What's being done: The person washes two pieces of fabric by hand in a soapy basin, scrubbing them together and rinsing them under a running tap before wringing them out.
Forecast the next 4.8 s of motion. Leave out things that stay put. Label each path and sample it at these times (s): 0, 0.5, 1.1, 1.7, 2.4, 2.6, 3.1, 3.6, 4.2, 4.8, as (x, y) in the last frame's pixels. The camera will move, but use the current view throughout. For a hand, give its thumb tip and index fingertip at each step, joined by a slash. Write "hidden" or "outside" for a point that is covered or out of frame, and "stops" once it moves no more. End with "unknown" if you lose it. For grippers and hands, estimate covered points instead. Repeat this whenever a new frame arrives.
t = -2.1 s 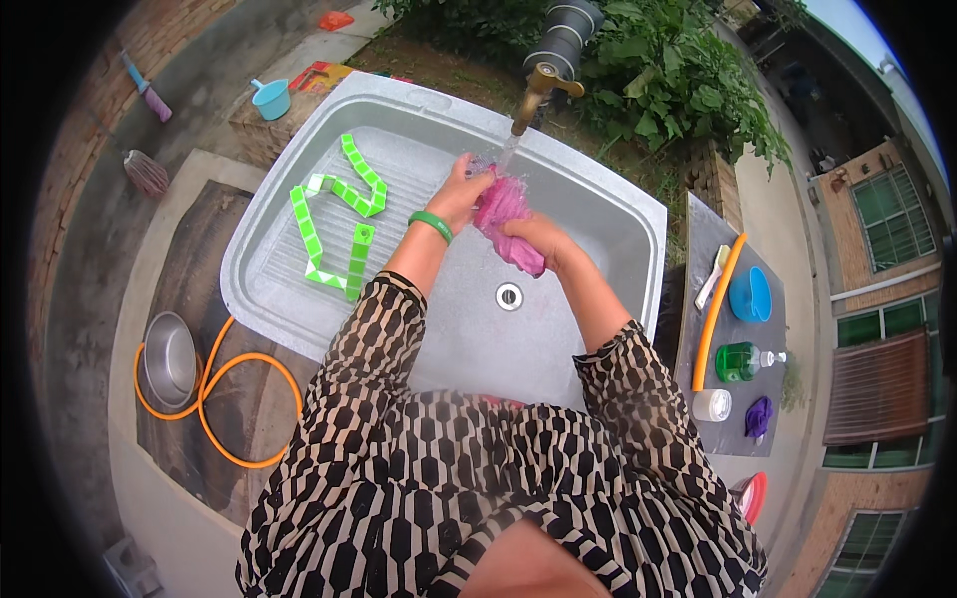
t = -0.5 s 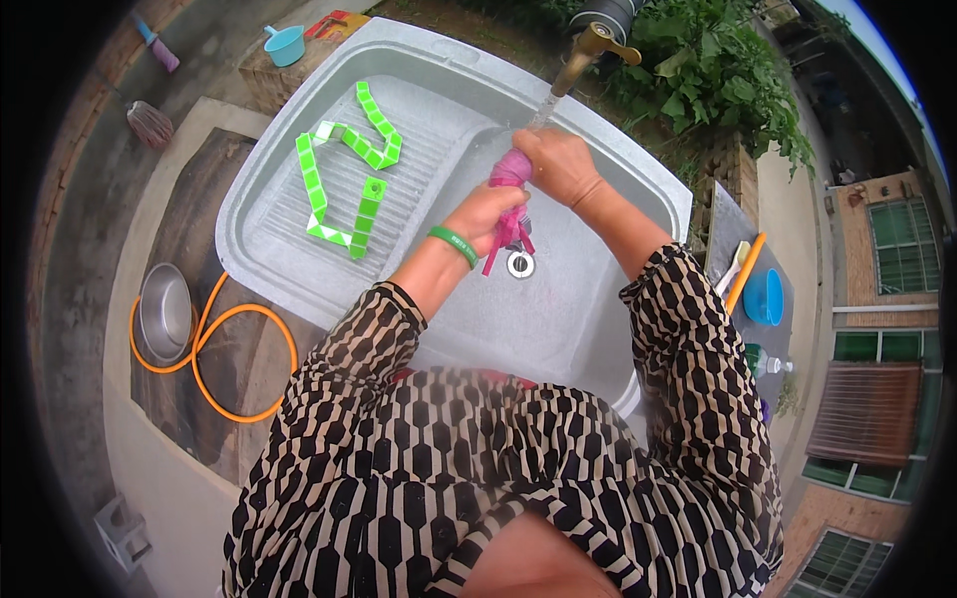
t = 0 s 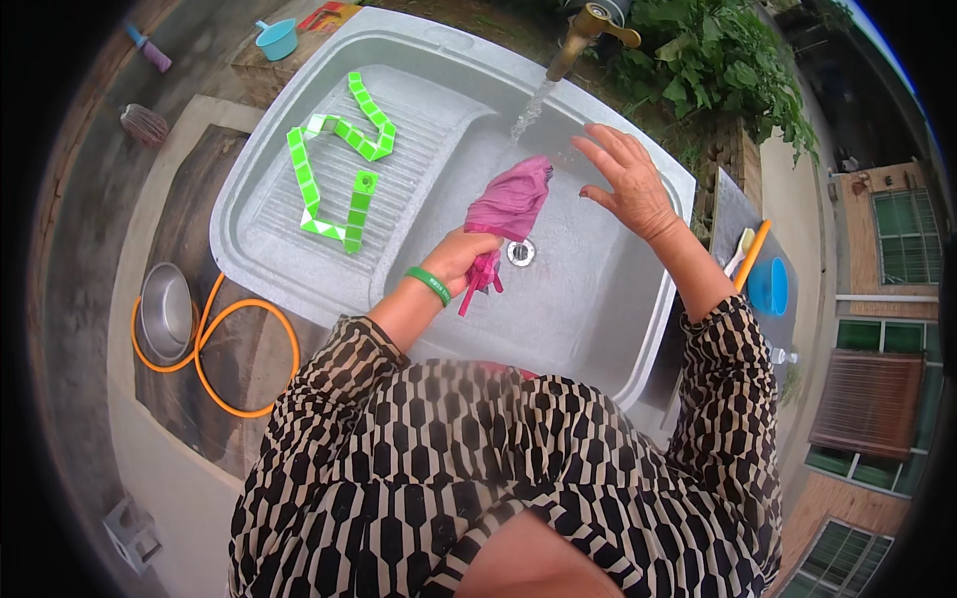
pink and striped fabric bundle: (505, 212) (464, 210) (478, 201) (525, 212) (513, 247) (507, 220) (563, 254) (557, 247) (523, 197) (543, 187)
left hand: (500, 240)/(497, 238) (466, 234)/(466, 240) (460, 214)/(501, 233) (529, 289)/(521, 252) (519, 185)/(527, 175) (514, 176)/(516, 161) (551, 207)/(564, 168) (568, 161)/(581, 151) (521, 122)/(525, 117) (512, 110)/(515, 111)
right hand: (594, 172)/(586, 129) (614, 36)/(580, 16) (596, 103)/(600, 75) (524, 246)/(522, 223) (494, 279)/(483, 263) (499, 254)/(510, 238) (570, 233)/(545, 228) (549, 259)/(533, 239) (509, 197)/(525, 190) (572, 204)/(565, 196)

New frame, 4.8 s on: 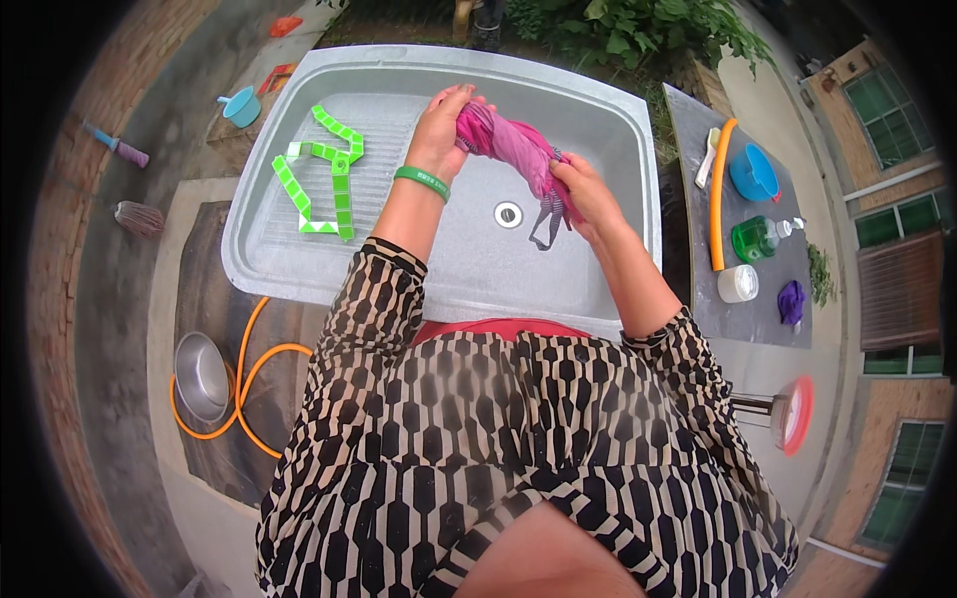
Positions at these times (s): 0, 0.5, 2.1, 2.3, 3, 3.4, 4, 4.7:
pink and striped fabric bundle: (517, 152) (532, 158) (470, 224) (472, 224) (506, 229) (488, 203) (502, 208) (487, 216)
left hand: (464, 87)/(469, 88) (488, 165)/(481, 126) (443, 213)/(445, 211) (451, 201)/(454, 198) (479, 225)/(465, 216) (445, 207)/(431, 208) (486, 184)/(495, 188) (469, 185)/(466, 200)
right hand: (551, 161)/(544, 157) (579, 131)/(565, 138) (516, 227)/(517, 225) (502, 237)/(503, 238) (494, 239)/(490, 227) (514, 241)/(508, 228) (504, 179)/(509, 175) (497, 204)/(504, 190)

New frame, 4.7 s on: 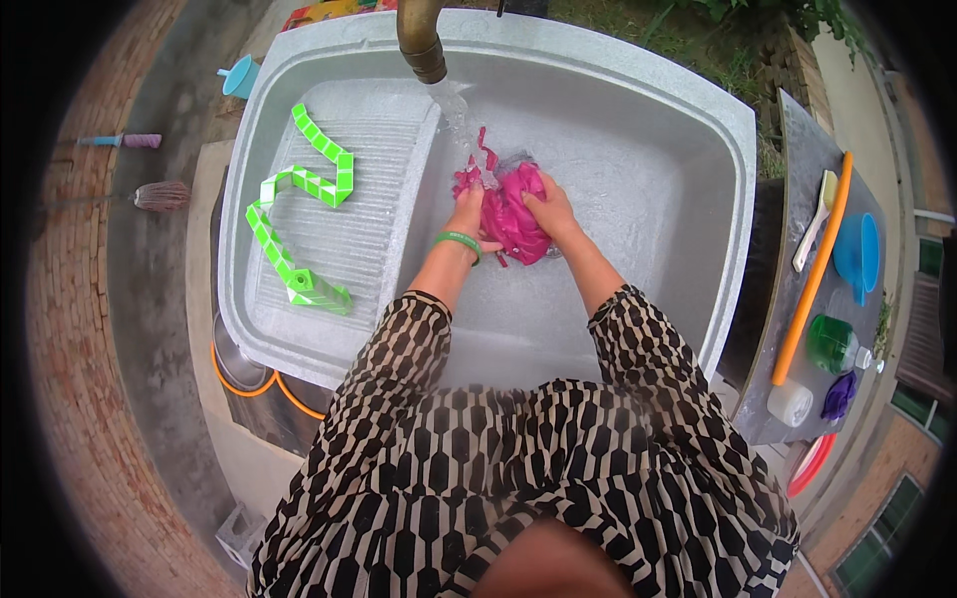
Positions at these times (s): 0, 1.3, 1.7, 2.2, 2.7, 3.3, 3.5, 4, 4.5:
pink and striped fabric bundle: (510, 209) (524, 218) (527, 185) (483, 210) (504, 206) (514, 204) (494, 225) (514, 224) (498, 209)
left hand: (485, 180)/(486, 187) (513, 189)/(526, 193) (506, 178)/(524, 173) (467, 173)/(485, 180) (470, 211)/(452, 198) (488, 166)/(519, 171) (487, 181)/(523, 190) (518, 205)/(534, 207) (519, 212)/(534, 210)
right hand: (522, 194)/(533, 172) (524, 158)/(527, 167) (550, 122)/(548, 121) (476, 194)/(484, 192) (568, 185)/(573, 186) (524, 183)/(520, 165) (505, 221)/(491, 196) (491, 277)/(486, 258) (480, 240)/(484, 238)

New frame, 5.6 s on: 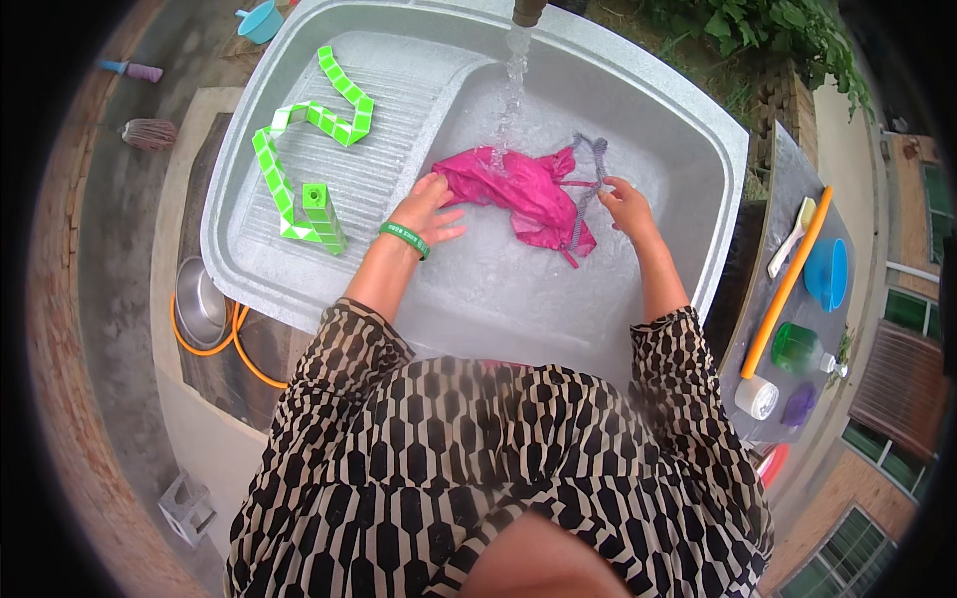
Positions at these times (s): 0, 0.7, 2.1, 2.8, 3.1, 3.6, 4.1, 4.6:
pink and striped fabric bundle: (519, 191) (504, 209) (506, 206) (525, 201) (486, 185) (512, 189) (499, 202) (547, 196)
left hand: (447, 177)/(438, 178) (498, 152)/(515, 154) (494, 160)/(502, 162) (460, 175)/(451, 164) (489, 166)/(502, 175) (507, 150)/(510, 142) (497, 166)/(517, 171) (470, 162)/(475, 144)
right hand: (597, 194)/(604, 183) (491, 170)/(495, 171) (498, 185)/(509, 173) (589, 186)/(609, 172) (476, 196)/(480, 191) (528, 199)/(539, 174) (511, 164)/(516, 168) (620, 223)/(618, 216)

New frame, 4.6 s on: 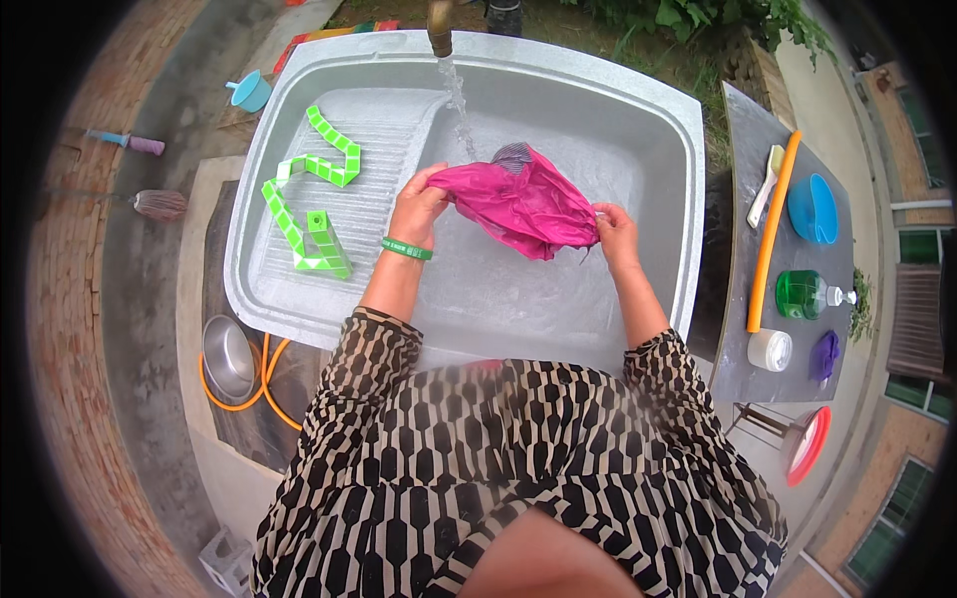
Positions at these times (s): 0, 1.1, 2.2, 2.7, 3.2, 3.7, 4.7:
pink and striped fabric bundle: (522, 202) (541, 209) (478, 256) (457, 256) (478, 258) (573, 278) (555, 275)
left hand: (446, 184)/(448, 168) (527, 244)/(513, 164) (439, 189)/(468, 172) (412, 189)/(443, 171) (414, 186)/(460, 164) (506, 274)/(551, 264) (558, 286)/(598, 254)
right hand: (598, 215)/(595, 209) (619, 137)/(592, 129) outside outside (641, 153)/(625, 166) (633, 214)/(597, 199) (612, 216)/(599, 212)

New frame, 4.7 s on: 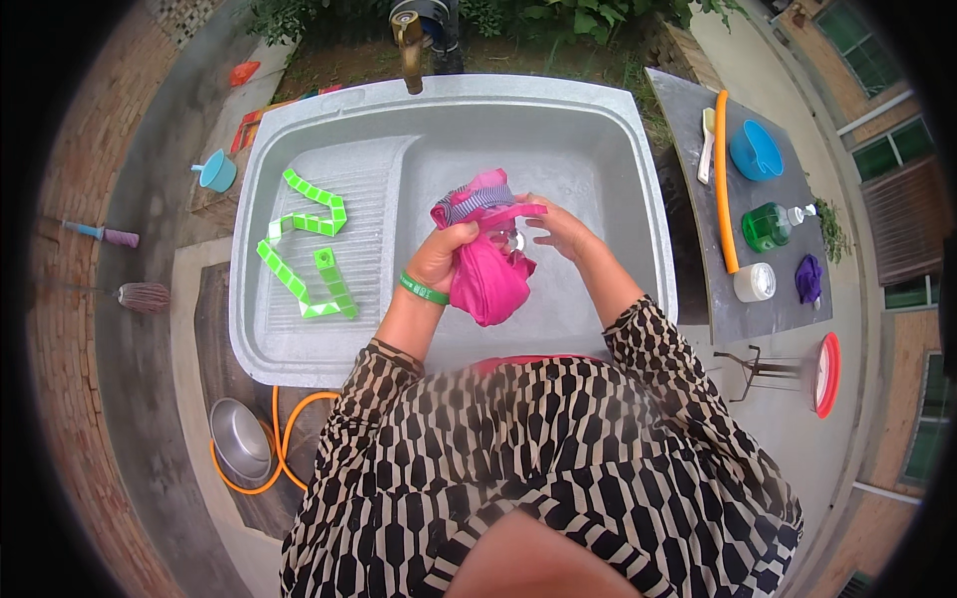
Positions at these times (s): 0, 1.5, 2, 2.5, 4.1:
pink and striped fabric bundle: (487, 247) (474, 239) (489, 219) (454, 230) (515, 313)
left hand: (472, 228)/(499, 207) (474, 214)/(459, 197) (418, 192)/(465, 194) (425, 171)/(438, 164) (469, 247)/(479, 227)
right hand: (524, 199)/(519, 204) (478, 235)/(461, 234) (491, 241)/(472, 240) (497, 258)/(436, 269) (563, 327)/(496, 330)

